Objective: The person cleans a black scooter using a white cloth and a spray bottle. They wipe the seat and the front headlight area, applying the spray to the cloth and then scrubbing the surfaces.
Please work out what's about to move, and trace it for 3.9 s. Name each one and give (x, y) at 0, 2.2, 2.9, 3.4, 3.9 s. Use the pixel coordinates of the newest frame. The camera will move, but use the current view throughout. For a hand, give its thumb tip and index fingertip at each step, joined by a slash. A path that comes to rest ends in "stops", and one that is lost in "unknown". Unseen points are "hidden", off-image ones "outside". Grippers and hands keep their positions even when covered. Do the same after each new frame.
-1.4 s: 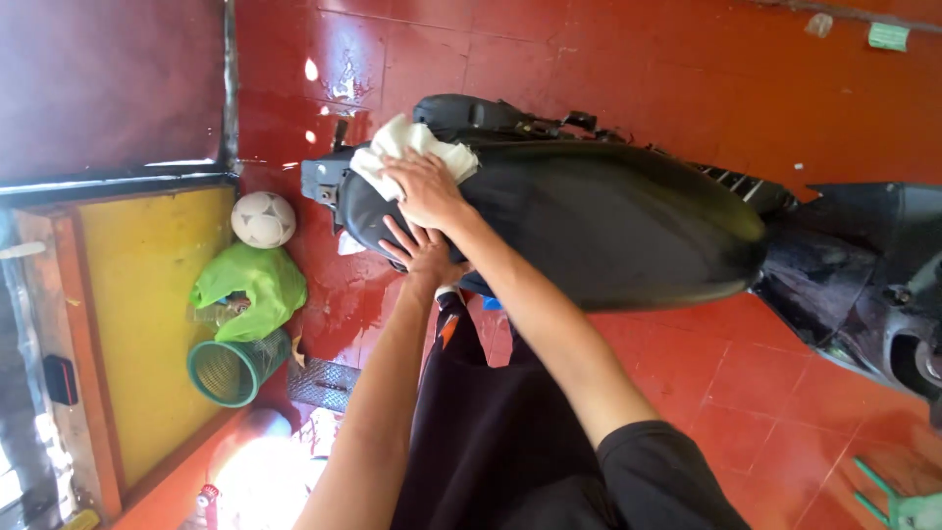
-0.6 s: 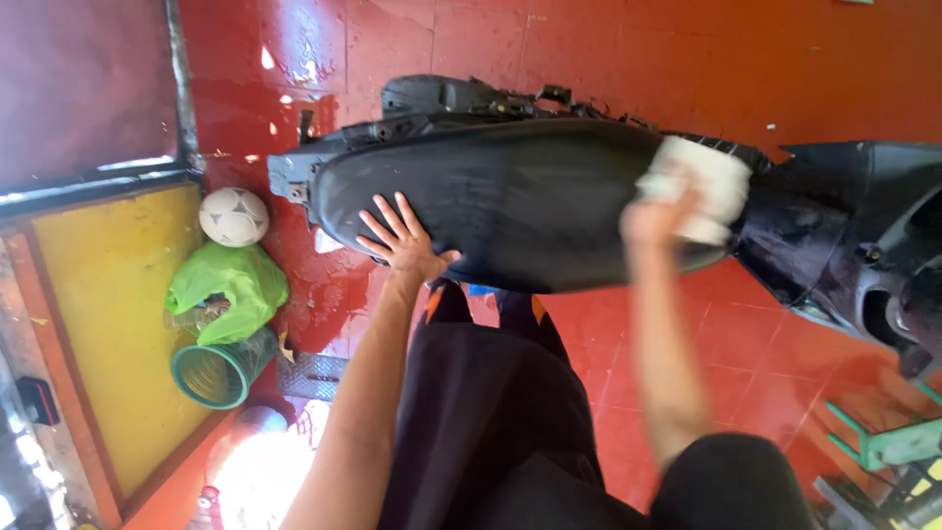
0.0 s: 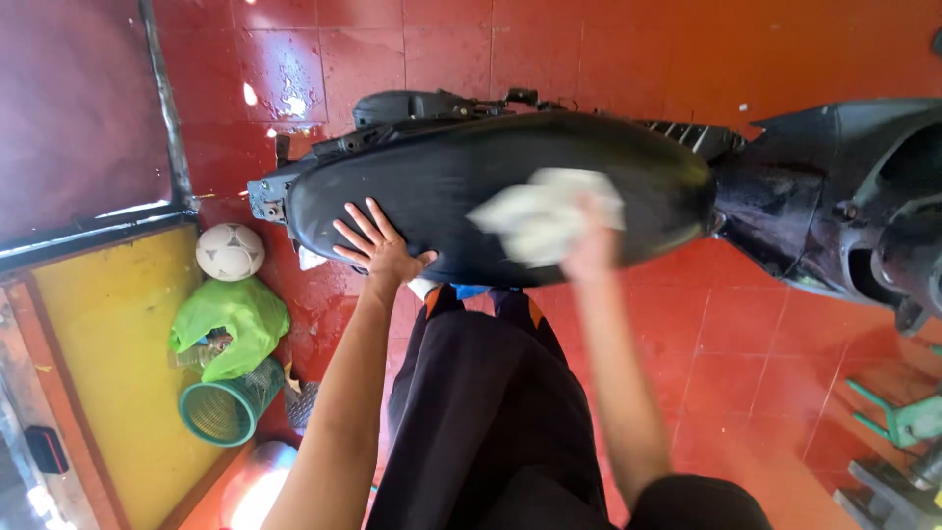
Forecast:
white cloth: (548, 215) (722, 223) (595, 277) (583, 267) (524, 329)
right hand: (582, 191)/(582, 185) (690, 242)/(715, 226) (622, 274)/(629, 264) (559, 284)/(578, 259) (555, 336)/(557, 324)

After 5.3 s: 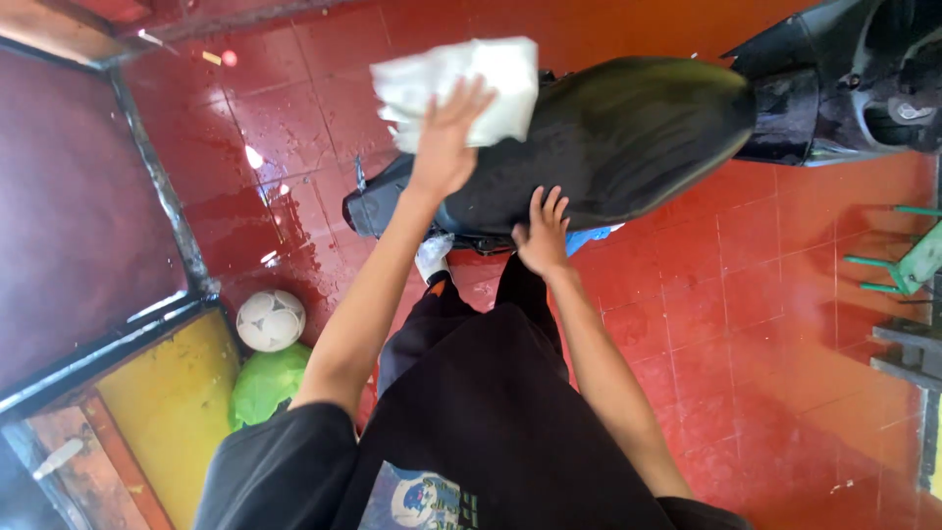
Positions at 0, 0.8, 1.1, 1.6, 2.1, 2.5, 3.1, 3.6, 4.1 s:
white cloth: (456, 93) (416, 203) (508, 169) (493, 347) (712, 341) (882, 296) outside outside outside
left hand: (477, 148)/(490, 96) (420, 215)/(423, 210) (507, 211)/(515, 186) (488, 341)/(480, 336) (699, 326)/(706, 323) (894, 269)/(900, 278) outside outside outside
right hand: (518, 223)/(541, 185) (534, 246)/(540, 198) (524, 300)/(527, 270) (563, 367)/(567, 342) (748, 360)/(732, 332) (888, 305)/(889, 290) outside outside outside

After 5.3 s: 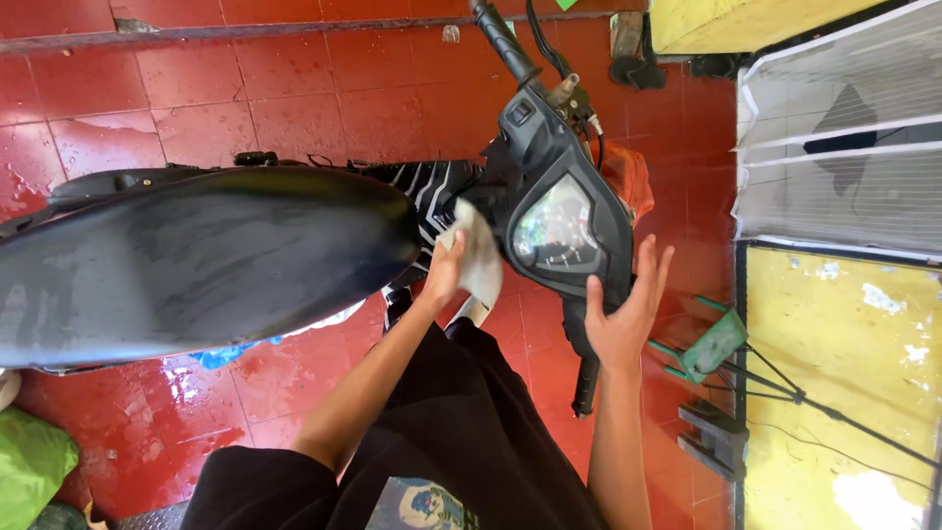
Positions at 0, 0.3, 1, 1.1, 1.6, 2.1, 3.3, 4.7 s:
white cloth: (475, 255) (522, 92) (529, 116) (534, 117) (488, 153) (567, 305) (549, 330) (484, 273)
left hand: (479, 213)/(460, 226) (537, 138)/(524, 122) (549, 153)/(538, 146) (574, 151)/(546, 182) (519, 182)/(509, 166) (581, 351)/(584, 321) (572, 347)/(544, 313) (456, 282)/(469, 269)
right hand: (589, 276)/(645, 240) (591, 267)/(647, 233) (590, 259)/(653, 227) (589, 261)/(651, 228) (648, 305)/(690, 282) (622, 379)/(649, 351) (596, 385)/(619, 362) (552, 327)/(594, 290)

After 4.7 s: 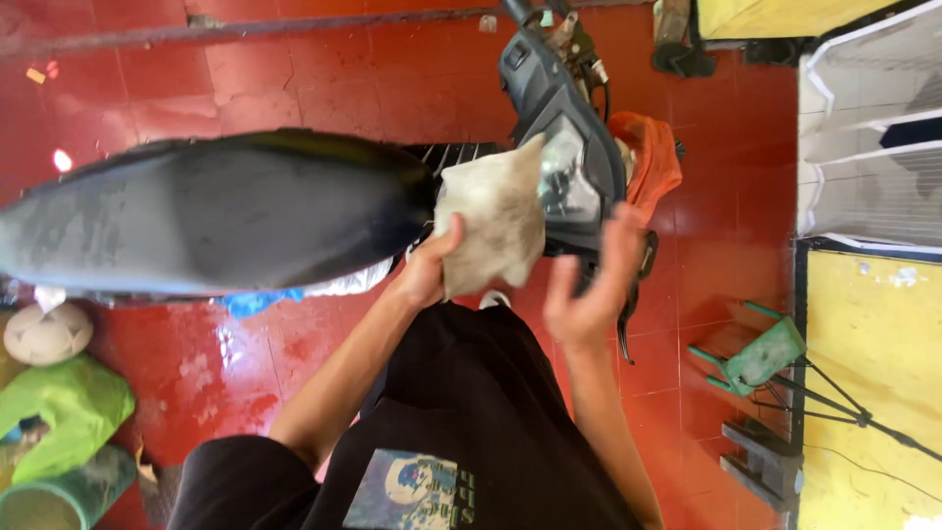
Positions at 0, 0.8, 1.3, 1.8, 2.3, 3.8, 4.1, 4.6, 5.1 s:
white cloth: (492, 216) (382, 458) outside outside outside outside outside (61, 482) (94, 336)
small white spray bottle: hidden hidden hidden hidden outside outside outside outside (92, 411)
left hand: (461, 219)/(478, 217) (401, 461)/(373, 452) outside outside outside outside outside (22, 477)/(57, 461) (69, 332)/(103, 327)
right hand: (554, 256)/(598, 215) (415, 437)/(408, 431) outside outside outside outside outside (164, 518)/(133, 528) (240, 348)/(217, 367)

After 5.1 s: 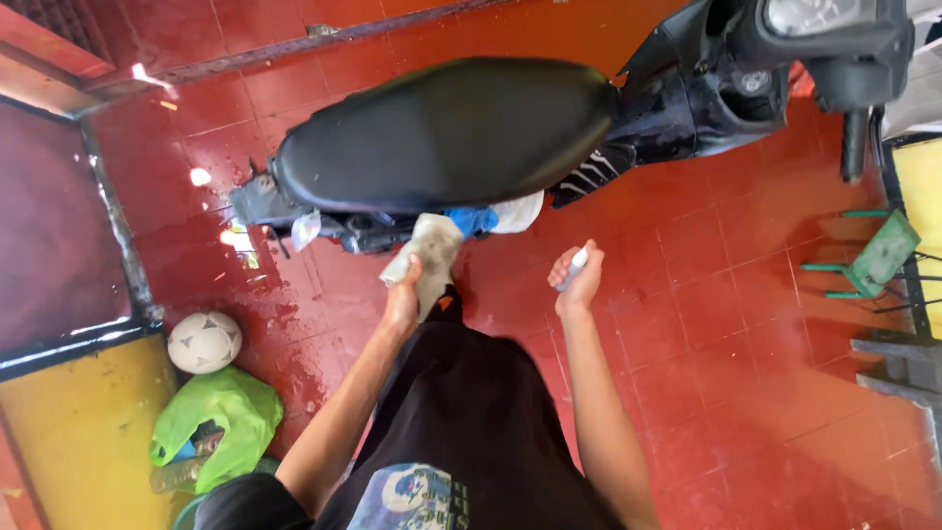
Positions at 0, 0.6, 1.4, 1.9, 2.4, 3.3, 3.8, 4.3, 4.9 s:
white cloth: (425, 259) (387, 216) (319, 184) (433, 112) (407, 292) (438, 143) (427, 238) (317, 167) (446, 194)
small white spray bottle: (574, 266) (547, 120) (586, 102) (618, 135) (513, 93) (595, 147) (486, 129) (485, 146) (567, 167)
left hand: (415, 251)/(423, 255) (377, 222)/(383, 225) (350, 162)/(356, 189) (469, 132)/(460, 99) (395, 294)/(392, 298) (473, 168)/(465, 121) (402, 241)/(405, 247) (358, 163)/(360, 177) (410, 191)/(424, 189)
right hand: (598, 240)/(571, 265) (542, 131)/(531, 160) (571, 118)/(566, 154) (617, 155)/(605, 191) (513, 122)/(515, 155) (611, 155)/(599, 191) (492, 142)/(493, 174) (507, 160)/(504, 190) (602, 171)/(579, 200)

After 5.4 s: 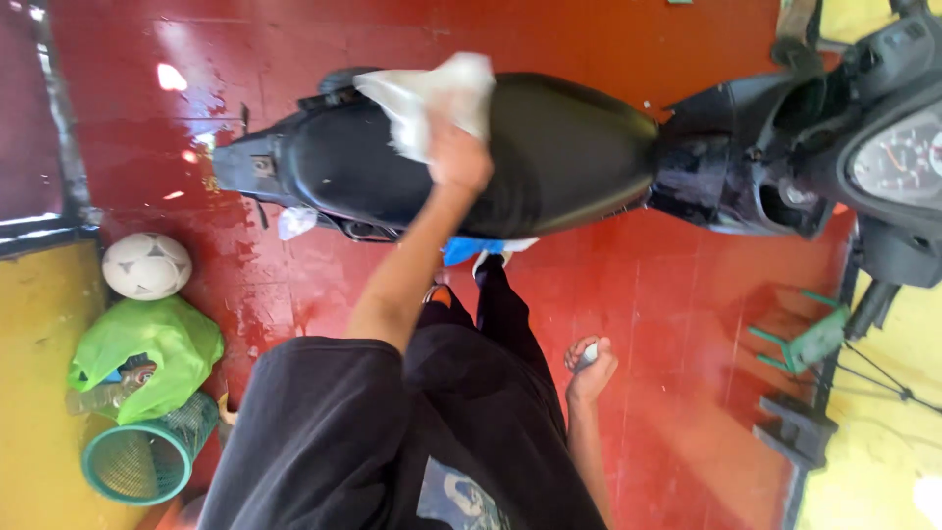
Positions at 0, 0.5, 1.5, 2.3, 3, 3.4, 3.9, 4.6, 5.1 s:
white cloth: (434, 106) (500, 237) (386, 239) (533, 173) (558, 259) (463, 198) (463, 177) (465, 170) (615, 185)
small white spray bottle: (587, 355) (580, 320) (603, 253) (680, 311) (691, 307) (594, 269) (482, 245) (356, 273) (416, 157)
left hand: (473, 144)/(452, 113) (472, 206)/(489, 215) (347, 239)/(341, 227) (534, 207)/(548, 165) (528, 250)/(510, 248) (461, 225)/(478, 185) (503, 261)/(506, 241) (381, 267)/(375, 273) (440, 143)/(424, 162)
right hand: (608, 336)/(581, 350) (606, 303)/(583, 305) (615, 231)/(595, 252) (699, 290)/(672, 307) (729, 292)/(682, 301) (574, 283)/(592, 259) (485, 271)/(502, 245) (453, 180)/(458, 157) (662, 184)/(646, 176)

